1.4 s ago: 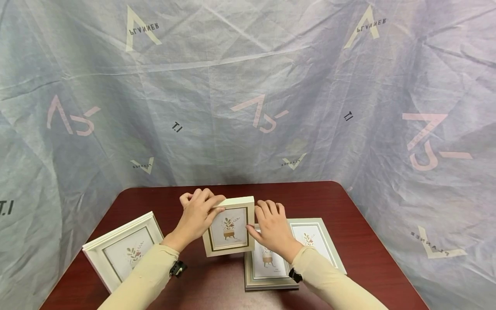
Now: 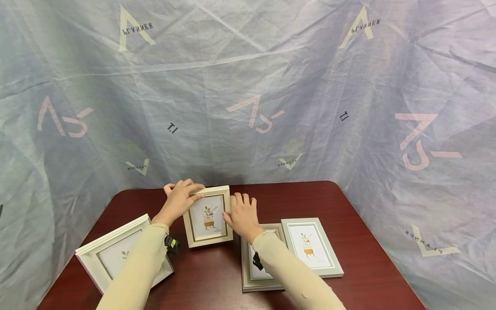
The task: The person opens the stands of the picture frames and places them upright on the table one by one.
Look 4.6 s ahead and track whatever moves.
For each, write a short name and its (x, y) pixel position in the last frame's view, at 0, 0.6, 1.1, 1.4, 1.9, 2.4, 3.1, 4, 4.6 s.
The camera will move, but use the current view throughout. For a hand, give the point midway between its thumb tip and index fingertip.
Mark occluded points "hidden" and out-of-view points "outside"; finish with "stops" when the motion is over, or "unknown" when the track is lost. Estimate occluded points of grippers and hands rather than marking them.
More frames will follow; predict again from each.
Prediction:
left hand: (204, 193) (198, 195) (199, 194) (198, 194) (199, 195) (208, 201) (234, 232) (241, 248) (236, 243)
right hand: (228, 206) (222, 209) (222, 209) (222, 209) (229, 206) (247, 212) (260, 227) stops

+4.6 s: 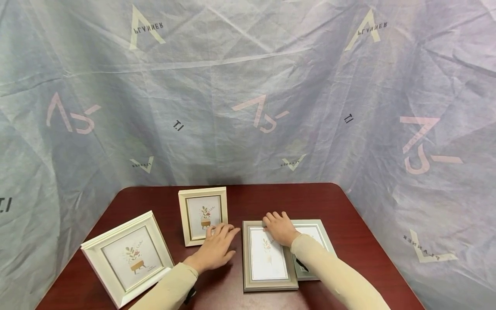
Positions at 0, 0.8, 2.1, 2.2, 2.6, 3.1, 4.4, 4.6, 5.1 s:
silver-taupe picture frame: (268, 254) (270, 252) (270, 224) (271, 221) (273, 218) (273, 216) (266, 229) (265, 231) (263, 233)
left hand: (238, 241) (229, 231) (229, 218) (229, 217) (231, 218) (234, 221) (243, 228) (244, 230) (249, 237)
right hand: (266, 227) (268, 222) (274, 203) (276, 200) (277, 199) (277, 201) (283, 217) (282, 220) (280, 222)

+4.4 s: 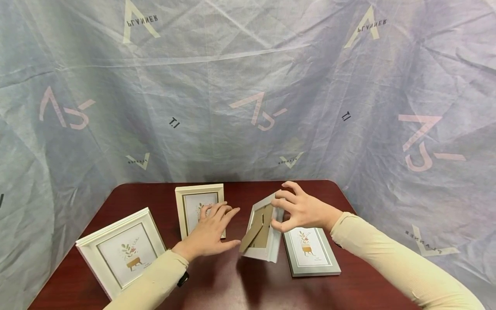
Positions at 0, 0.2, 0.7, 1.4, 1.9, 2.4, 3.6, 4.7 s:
left hand: (240, 226) (241, 228) (246, 235) (247, 240) (240, 238) (240, 237) (234, 223) (238, 214)
right hand: (280, 215) (279, 218) (277, 220) (275, 221) (278, 222) (277, 221) (270, 209) (271, 199)

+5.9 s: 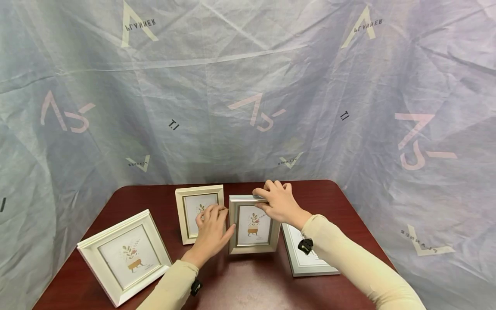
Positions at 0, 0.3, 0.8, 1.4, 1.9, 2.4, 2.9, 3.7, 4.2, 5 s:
silver-taupe picture frame: (254, 225) (249, 230) (245, 235) stops
left hand: (232, 218) (228, 224) (222, 230) (221, 230) (221, 229) (219, 227) (240, 245) (273, 286) (282, 299) (278, 291)
right hand: (254, 201) (249, 205) (243, 210) (243, 210) (244, 208) (261, 201) (288, 202) (304, 216) (304, 222) (306, 220)

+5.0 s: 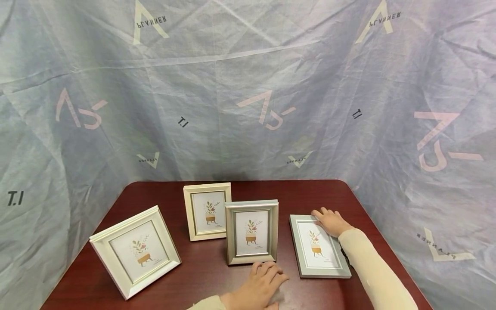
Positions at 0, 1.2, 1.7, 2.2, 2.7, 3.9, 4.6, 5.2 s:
pale gray-green picture frame: (319, 245) (319, 242) (323, 229) (321, 224) (316, 218) (309, 225) (303, 234) (294, 236)
left hand: (285, 292) (285, 269) (282, 245) (274, 227) (272, 226) (269, 223) (265, 216) (277, 226)
right hand: (314, 220) (324, 213) (328, 199) (326, 192) (324, 193) (326, 206) (327, 208) (321, 208)

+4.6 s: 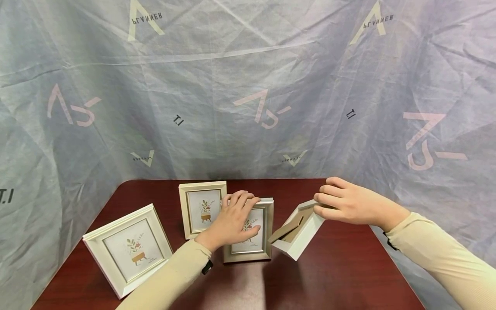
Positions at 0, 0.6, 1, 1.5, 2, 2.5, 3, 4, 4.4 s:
pale gray-green picture frame: (299, 229) (292, 231) (290, 232) (291, 233) (289, 235) (288, 236) (288, 235) (309, 225) (314, 227)
left hand: (260, 214) (273, 224) (277, 230) (276, 231) (273, 229) (268, 224) (266, 221) (248, 215) (248, 215)
right hand: (322, 205) (316, 206) (313, 208) (314, 210) (313, 212) (312, 213) (313, 211) (328, 210) (331, 209)

